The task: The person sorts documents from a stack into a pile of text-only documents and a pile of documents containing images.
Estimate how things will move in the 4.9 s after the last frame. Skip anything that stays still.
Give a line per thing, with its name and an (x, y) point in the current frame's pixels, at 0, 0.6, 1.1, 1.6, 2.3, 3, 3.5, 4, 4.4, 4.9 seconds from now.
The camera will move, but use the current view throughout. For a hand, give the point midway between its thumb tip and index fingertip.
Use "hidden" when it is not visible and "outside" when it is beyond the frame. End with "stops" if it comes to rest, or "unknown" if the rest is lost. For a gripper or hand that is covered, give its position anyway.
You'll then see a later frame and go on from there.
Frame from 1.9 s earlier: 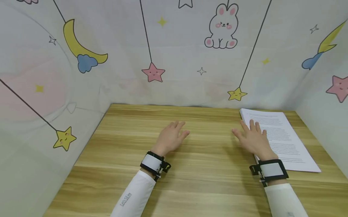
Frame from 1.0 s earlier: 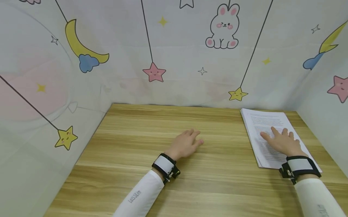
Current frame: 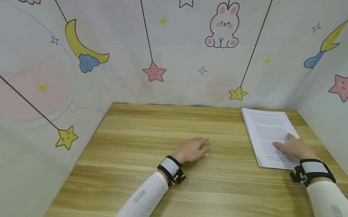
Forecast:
text-only printed sheet: (275, 136) (268, 136) (259, 136) (258, 136) (257, 136) (259, 137) (261, 137) (259, 136) (252, 136) (259, 137)
left hand: (206, 142) (218, 146) (224, 140) (233, 140) (234, 140) (236, 139) (235, 140) (237, 147) (229, 146) (236, 147)
right hand: (277, 139) (269, 139) (261, 140) (260, 141) (259, 141) (260, 141) (261, 142) (258, 142) (256, 142) (259, 142)

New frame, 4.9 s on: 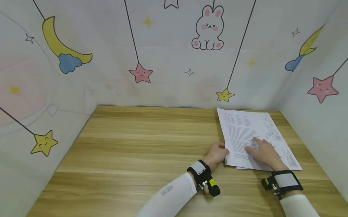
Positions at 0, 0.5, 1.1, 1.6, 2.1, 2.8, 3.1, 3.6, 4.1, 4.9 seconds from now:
text-only printed sheet: (244, 138) (236, 139) (238, 138) (228, 130) (214, 123) (197, 122) (187, 122) (168, 123) (153, 124) (139, 129)
left hand: (223, 148) (214, 147) (224, 146) (210, 140) (193, 134) (175, 133) (166, 133) (148, 134) (133, 134) (115, 137)
right hand: (245, 143) (242, 142) (240, 143) (237, 138) (232, 127) (213, 128) (203, 129) (184, 130) (169, 132) (154, 135)

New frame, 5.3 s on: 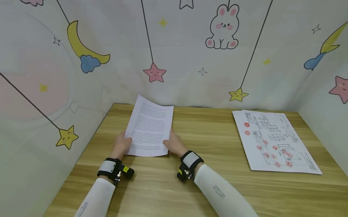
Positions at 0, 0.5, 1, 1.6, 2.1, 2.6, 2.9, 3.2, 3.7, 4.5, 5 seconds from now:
left hand: (126, 135) (125, 135) (128, 137) (128, 135) (136, 129) (148, 125) (161, 125) (172, 125) (181, 127) (199, 131) (215, 138)
right hand: (163, 135) (162, 139) (164, 139) (165, 138) (175, 134) (196, 125) (210, 124) (223, 122) (238, 123) (263, 125) (271, 129)

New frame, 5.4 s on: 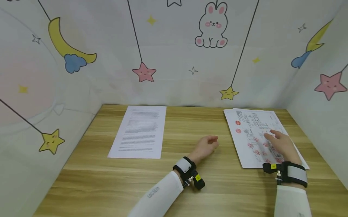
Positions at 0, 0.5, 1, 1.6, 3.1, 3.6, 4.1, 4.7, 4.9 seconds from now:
technical drawing sheet with red stamps: (261, 137) (261, 137) (258, 136) (247, 134) (222, 115) (211, 117) (203, 124) (200, 131) (199, 132)
left hand: (214, 139) (225, 141) (230, 142) (228, 140) (201, 133) (189, 131) (181, 132) (178, 137) (179, 138)
right hand: (265, 131) (264, 134) (265, 134) (262, 132) (238, 119) (225, 121) (217, 127) (214, 132) (214, 131)

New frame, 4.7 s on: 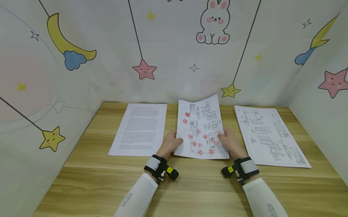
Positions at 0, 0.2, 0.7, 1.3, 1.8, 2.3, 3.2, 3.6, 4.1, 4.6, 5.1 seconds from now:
left hand: (179, 135) (179, 136) (178, 137) (176, 136) (172, 132) (179, 129) (205, 133) (217, 137) (229, 141) (238, 145) (238, 144)
right hand: (215, 130) (215, 129) (217, 129) (219, 128) (217, 130) (225, 127) (259, 126) (271, 132) (278, 137) stops

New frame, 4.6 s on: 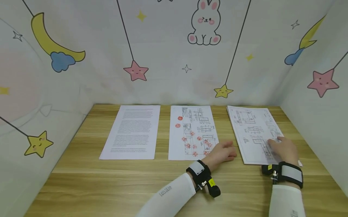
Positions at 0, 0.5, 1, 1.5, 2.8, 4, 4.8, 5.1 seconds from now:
black-and-white technical drawing sheet: (259, 134) (255, 133) (248, 132) (245, 127) (207, 108) (193, 126) (194, 132) (194, 132)
left hand: (231, 145) (232, 144) (231, 142) (225, 141) (183, 127) (172, 129) (171, 134) (170, 135)
right hand: (270, 139) (269, 138) (265, 135) (262, 128) (221, 117) (206, 129) (209, 134) (209, 139)

